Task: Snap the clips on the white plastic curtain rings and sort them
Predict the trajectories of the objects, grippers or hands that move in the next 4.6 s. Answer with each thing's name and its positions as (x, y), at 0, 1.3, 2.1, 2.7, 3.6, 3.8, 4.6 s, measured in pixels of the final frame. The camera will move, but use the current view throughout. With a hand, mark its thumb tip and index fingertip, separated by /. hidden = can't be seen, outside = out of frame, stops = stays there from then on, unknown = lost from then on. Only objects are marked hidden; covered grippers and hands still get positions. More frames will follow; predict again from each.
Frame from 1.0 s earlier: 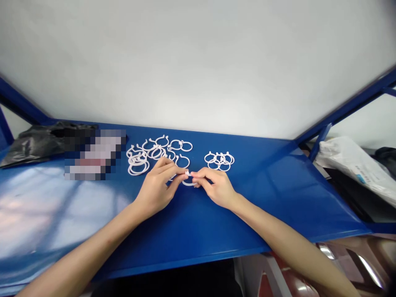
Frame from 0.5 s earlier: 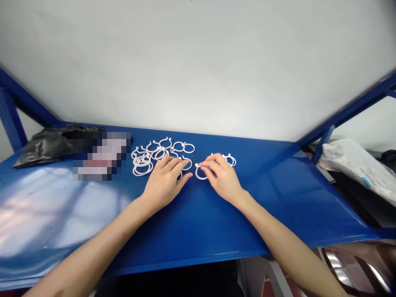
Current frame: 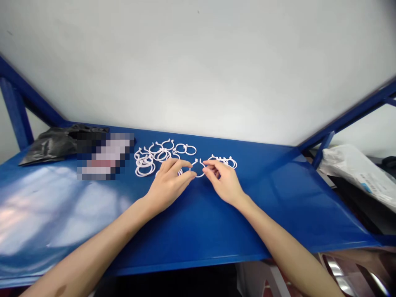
white plastic curtain ring: (197, 169) (224, 166) hidden hidden hidden hidden hidden
white plastic curtain ring: hidden hidden (194, 182) (194, 182) (187, 181) (186, 182) (184, 184)
left hand: (192, 174)/(194, 177) (179, 177)/(178, 177) (181, 179)/(192, 187) (195, 179)/(197, 181) (189, 174)/(193, 177) (186, 169)/(189, 171) (188, 167)/(195, 164)
right hand: (205, 168)/(203, 163) (224, 157)/(224, 149) (197, 177)/(196, 167) (201, 175)/(197, 170) (196, 178)/(192, 176) stops

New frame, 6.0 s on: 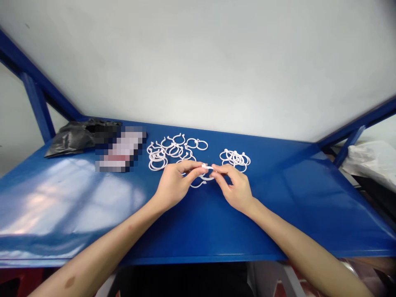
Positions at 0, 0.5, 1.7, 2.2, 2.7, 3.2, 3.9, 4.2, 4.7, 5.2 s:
white plastic curtain ring: hidden (182, 165) (203, 168) (205, 174) (204, 175) (221, 167) (227, 164) stops
white plastic curtain ring: (196, 181) (196, 181) (196, 181) (196, 181) (196, 181) (196, 181) (206, 175) (208, 175) (207, 178) (207, 179)
left hand: (206, 168)/(207, 169) (204, 170)/(206, 171) (207, 178)/(204, 178) (205, 170)/(205, 168) (204, 170)/(203, 171) (197, 164)/(199, 161) (199, 169)/(197, 173) (203, 172)/(203, 173) (200, 174)/(203, 175) (203, 175)/(204, 177)
right hand: (214, 173)/(211, 170) (214, 174)/(207, 174) (208, 172)/(207, 162) (212, 173)/(207, 165) (211, 176)/(206, 176) (225, 161)/(218, 159) (207, 176)/(207, 171) (211, 173)/(206, 174) (210, 178)/(205, 180) (209, 179)/(203, 182)

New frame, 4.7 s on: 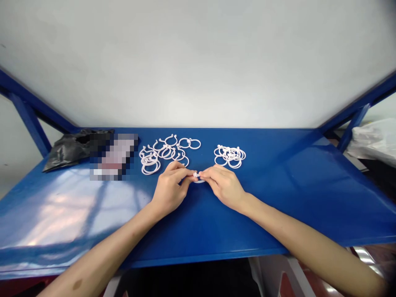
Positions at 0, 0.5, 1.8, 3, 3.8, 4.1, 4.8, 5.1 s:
white plastic curtain ring: (199, 177) (198, 179) (190, 177) (197, 174) (233, 153) hidden hidden hidden
left hand: (193, 173)/(196, 174) (196, 175)/(198, 177) (191, 167)/(187, 170) (193, 169)/(193, 172) (185, 164)/(185, 157) (186, 167)/(187, 160) (185, 167)/(183, 167) (185, 164)/(185, 165)
right hand: (203, 177)/(199, 179) (203, 178)/(197, 181) (195, 184)/(198, 178) (202, 174)/(199, 175) (231, 149)/(230, 149) (222, 156)/(222, 144) (214, 164)/(221, 142) (214, 166)/(223, 142)

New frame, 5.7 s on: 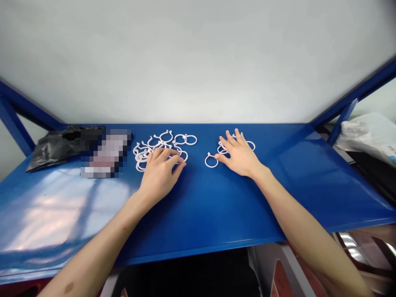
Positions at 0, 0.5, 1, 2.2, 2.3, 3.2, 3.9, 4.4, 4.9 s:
white plastic curtain ring: (181, 156) (181, 156) (181, 156) (182, 157) (184, 158) (191, 169) (236, 145) hidden hidden
white plastic curtain ring: (191, 139) (191, 139) (191, 139) (191, 139) (191, 139) (191, 139) (191, 139) (189, 146) (201, 156)
white plastic curtain ring: (235, 139) (231, 130) (228, 133) stops
left hand: (183, 162)/(183, 162) (184, 163)/(184, 164) (185, 163)/(184, 163) (186, 163)/(186, 165) (186, 164)/(189, 165) (187, 166)/(191, 167) (191, 149)/(191, 145) (189, 151)/(188, 154) (196, 166)/(205, 166)
right hand: (213, 155)/(220, 137) (209, 157)/(211, 134) (213, 151)/(216, 145) (207, 160)/(212, 158) (206, 161)/(208, 156) (199, 174)/(192, 172) (227, 141)/(222, 138) (212, 153)/(208, 148) (206, 158)/(207, 154)

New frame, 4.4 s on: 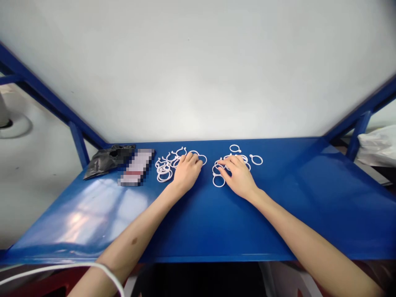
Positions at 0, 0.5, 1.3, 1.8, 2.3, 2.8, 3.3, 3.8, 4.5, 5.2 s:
white plastic curtain ring: (200, 160) (210, 169) (207, 177) (206, 179) (243, 161) hidden hidden hidden hidden hidden
white plastic curtain ring: (192, 156) (192, 156) (192, 156) (192, 156) (192, 156) (196, 161) (198, 158) (209, 169) (209, 174) (209, 177)
left hand: (200, 164)/(200, 167) (206, 178)/(214, 179) (203, 172)/(207, 173) (202, 172)/(207, 172) (192, 165)/(191, 157) (193, 166)/(193, 163) (194, 166)/(197, 160) (200, 171)/(208, 173) (204, 169)/(205, 170) (208, 174)/(214, 171)
right hand: (220, 166)/(216, 162) (214, 171)/(216, 167) (212, 179)/(208, 178) (210, 181)/(206, 180) (235, 160)/(236, 161) (233, 155)/(234, 153) (229, 158)/(229, 154) (216, 171)/(212, 161) (216, 172)/(214, 170) (215, 175)/(211, 177)

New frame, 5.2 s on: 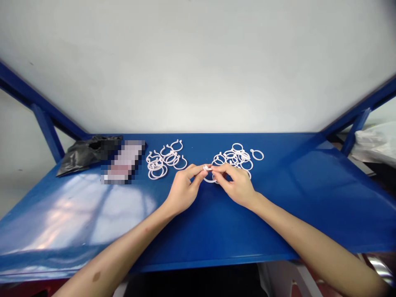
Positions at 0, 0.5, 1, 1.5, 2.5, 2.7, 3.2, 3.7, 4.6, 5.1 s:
white plastic curtain ring: (210, 175) (210, 177) (234, 158) hidden hidden hidden hidden hidden hidden hidden
white plastic curtain ring: (180, 163) (180, 163) (180, 163) (193, 160) (208, 174) (205, 175) (204, 176) (242, 161) hidden hidden
white plastic curtain ring: (176, 146) (176, 146) (176, 146) (176, 146) (176, 146) (176, 146) (176, 146) (176, 147) (204, 168) (209, 169)
left hand: (207, 170)/(214, 167) (206, 174)/(213, 173) (181, 159)/(184, 155) (194, 166)/(194, 168) (207, 172)/(209, 172) (206, 172)/(209, 174) (209, 177)/(212, 170) (183, 158)/(186, 147) (213, 179)/(210, 179) (204, 168)/(206, 162)
right hand: (215, 172)/(210, 174) (212, 177)/(207, 179) (230, 154)/(227, 152) (222, 162)/(218, 152) (214, 172)/(209, 170) (213, 175)/(206, 173) (213, 177)/(206, 176) (238, 156)/(237, 159) (216, 174)/(209, 172) (216, 174)/(210, 172)

